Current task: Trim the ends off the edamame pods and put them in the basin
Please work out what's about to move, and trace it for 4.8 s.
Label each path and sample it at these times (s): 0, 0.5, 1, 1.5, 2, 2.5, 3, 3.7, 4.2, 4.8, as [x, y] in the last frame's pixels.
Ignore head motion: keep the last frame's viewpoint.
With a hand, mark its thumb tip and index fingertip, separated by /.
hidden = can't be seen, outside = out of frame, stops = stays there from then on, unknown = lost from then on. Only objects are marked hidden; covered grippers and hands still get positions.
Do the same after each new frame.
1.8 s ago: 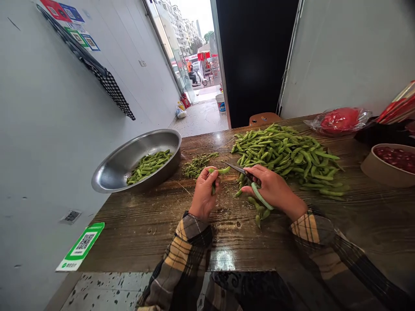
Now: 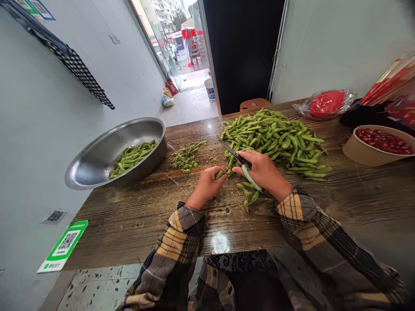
scissors with pale green handle: [240, 160] [236, 168] [236, 169] [236, 167] [234, 167] [235, 168] [245, 157] [241, 159] [236, 167] [237, 165]
handful of edamame pods: [220, 174] [208, 171] [209, 170] [201, 172] [208, 174] [212, 176] [214, 177] [220, 174] [208, 169] [207, 169]
left hand: [227, 177]/[226, 179] [219, 166]/[218, 169] [222, 168]/[221, 170] [209, 163]/[206, 163] [219, 166]/[216, 168] [222, 167]/[218, 168] [220, 164]/[219, 169] [227, 177]/[225, 177] [221, 167]/[220, 168] [216, 165]/[211, 165]
right hand: [234, 170]/[233, 157] [230, 182]/[227, 164] [232, 181]/[229, 168] [231, 180]/[229, 163] [229, 183]/[226, 164] [229, 180]/[228, 164] [236, 166]/[236, 153] [235, 168]/[234, 156] [231, 182]/[228, 164] [231, 178]/[231, 163]

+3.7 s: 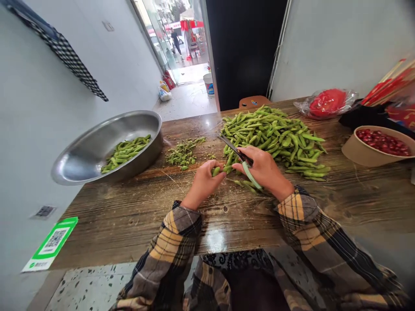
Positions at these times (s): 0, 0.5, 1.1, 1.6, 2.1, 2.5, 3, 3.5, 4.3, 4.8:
scissors with pale green handle: [241, 156] [235, 165] [236, 162] [234, 165] [234, 164] [235, 165] [235, 165] [237, 163] [240, 158] [237, 161]
handful of edamame pods: [218, 171] [205, 166] [205, 166] [201, 169] [206, 171] [204, 169] [207, 169] [203, 168] [202, 166] [201, 165]
left hand: [225, 174]/[223, 174] [220, 164]/[219, 165] [214, 162]/[208, 161] [211, 162]/[206, 159] [217, 164]/[212, 162] [213, 161]/[209, 158] [218, 162]/[213, 162] [209, 158]/[205, 161] [232, 181]/[233, 181] [214, 162]/[208, 160]
right hand: [233, 166]/[233, 153] [229, 180]/[227, 161] [230, 175]/[229, 160] [228, 179]/[226, 161] [227, 176]/[227, 161] [230, 177]/[228, 164] [229, 177]/[228, 162] [231, 173]/[230, 161] [233, 166]/[233, 155] [231, 171]/[230, 158]

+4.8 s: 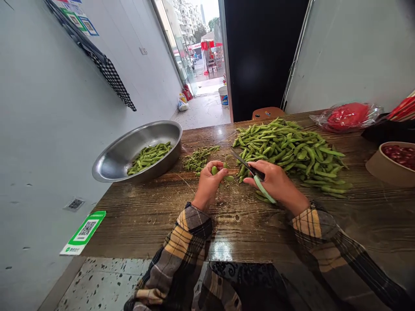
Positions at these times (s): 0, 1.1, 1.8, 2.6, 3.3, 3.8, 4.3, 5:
scissors with pale green handle: [251, 170] [247, 176] [249, 178] [247, 176] [248, 178] [256, 167] [258, 167] [275, 156]
steel basin: [139, 151] [139, 151] [139, 151] [139, 151] [139, 151] [139, 151] [139, 151] [145, 159]
handful of edamame pods: [217, 171] [221, 173] [223, 174] [222, 179] [223, 178] [221, 179] hidden hidden
left hand: [229, 169]/[223, 167] [236, 172]/[234, 170] [238, 175]/[235, 174] [233, 171]/[229, 169] stops
right hand: [245, 179]/[244, 166] [242, 192]/[239, 174] [244, 190]/[241, 177] [242, 190]/[240, 172] [243, 189]/[242, 177] [247, 175]/[248, 162] [248, 174]/[250, 161] [263, 157]/[264, 149]

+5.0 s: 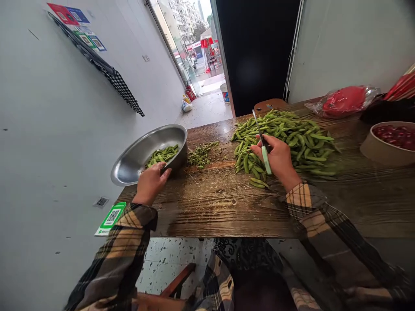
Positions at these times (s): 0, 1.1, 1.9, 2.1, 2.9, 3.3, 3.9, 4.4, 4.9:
scissors with pale green handle: [263, 144] [267, 139] [255, 148] [255, 146] [241, 165] [239, 167] [240, 166] [238, 170] [238, 170]
left hand: [169, 168]/[166, 162] [248, 168]/[251, 167] [246, 161]/[244, 161] [241, 165]/[242, 166] [221, 163]/[223, 166] [226, 166]/[228, 167] stops
right hand: [251, 146]/[253, 139] [256, 140]/[259, 133] [247, 150]/[249, 142] [246, 150]/[248, 143] [236, 175]/[235, 162] [235, 178]/[234, 165] [236, 175]/[235, 162] [234, 183]/[230, 166] [234, 180]/[232, 167]

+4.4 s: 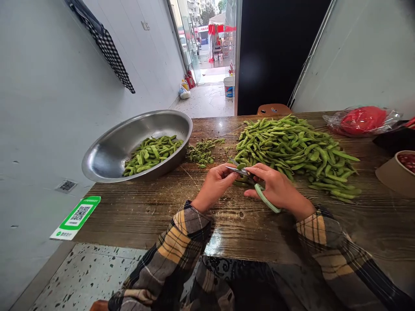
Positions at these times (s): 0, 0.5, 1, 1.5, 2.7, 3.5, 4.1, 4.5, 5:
scissors with pale green handle: [252, 178] [252, 178] [255, 172] [251, 174] [261, 169] [257, 170] [253, 178] [257, 178] [258, 176]
handful of edamame pods: [236, 170] [235, 171] [230, 165] [233, 169] [234, 165] [231, 159] [225, 160] [234, 164] [235, 161]
left hand: [242, 174]/[242, 174] [242, 174]/[241, 175] [234, 169]/[231, 167] [235, 169]/[230, 167] [231, 167]/[234, 163] [234, 159]/[233, 162] [227, 156]/[229, 162] [239, 166]/[237, 169] [239, 165]/[241, 167]
right hand: [245, 193]/[242, 172] [246, 189]/[244, 173] [248, 181]/[248, 167] [244, 188]/[243, 165] [251, 175]/[252, 161] [249, 180]/[249, 164] [248, 189]/[246, 176] [249, 188]/[247, 177] [249, 185]/[248, 177]

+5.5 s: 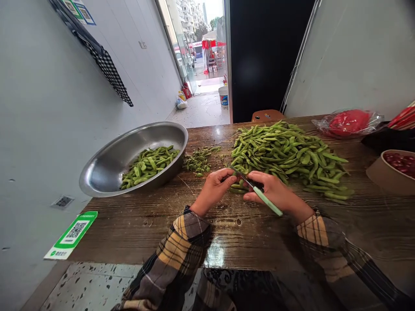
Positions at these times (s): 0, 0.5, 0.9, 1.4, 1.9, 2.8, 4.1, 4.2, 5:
scissors with pale green handle: [252, 186] [252, 185] [251, 183] [247, 179] [248, 178] [255, 174] [255, 171] [256, 172] [250, 177]
handful of edamame pods: [233, 174] [234, 173] [230, 170] [220, 171] [224, 175] [212, 174] [225, 176] [224, 176] [230, 174]
left hand: [237, 177]/[239, 182] [237, 177]/[240, 180] [233, 173]/[234, 173] [221, 166]/[224, 166] [227, 171]/[230, 170] [214, 167]/[216, 166] [229, 180]/[229, 178] [227, 179]/[227, 178] [236, 175]/[234, 174]
right hand: [242, 196]/[246, 190] [242, 196]/[244, 190] [241, 192]/[243, 187] [241, 192]/[240, 172] [241, 194]/[239, 170] [246, 184]/[245, 168] [247, 179]/[247, 165] [248, 179]/[248, 165] [242, 189]/[243, 171]

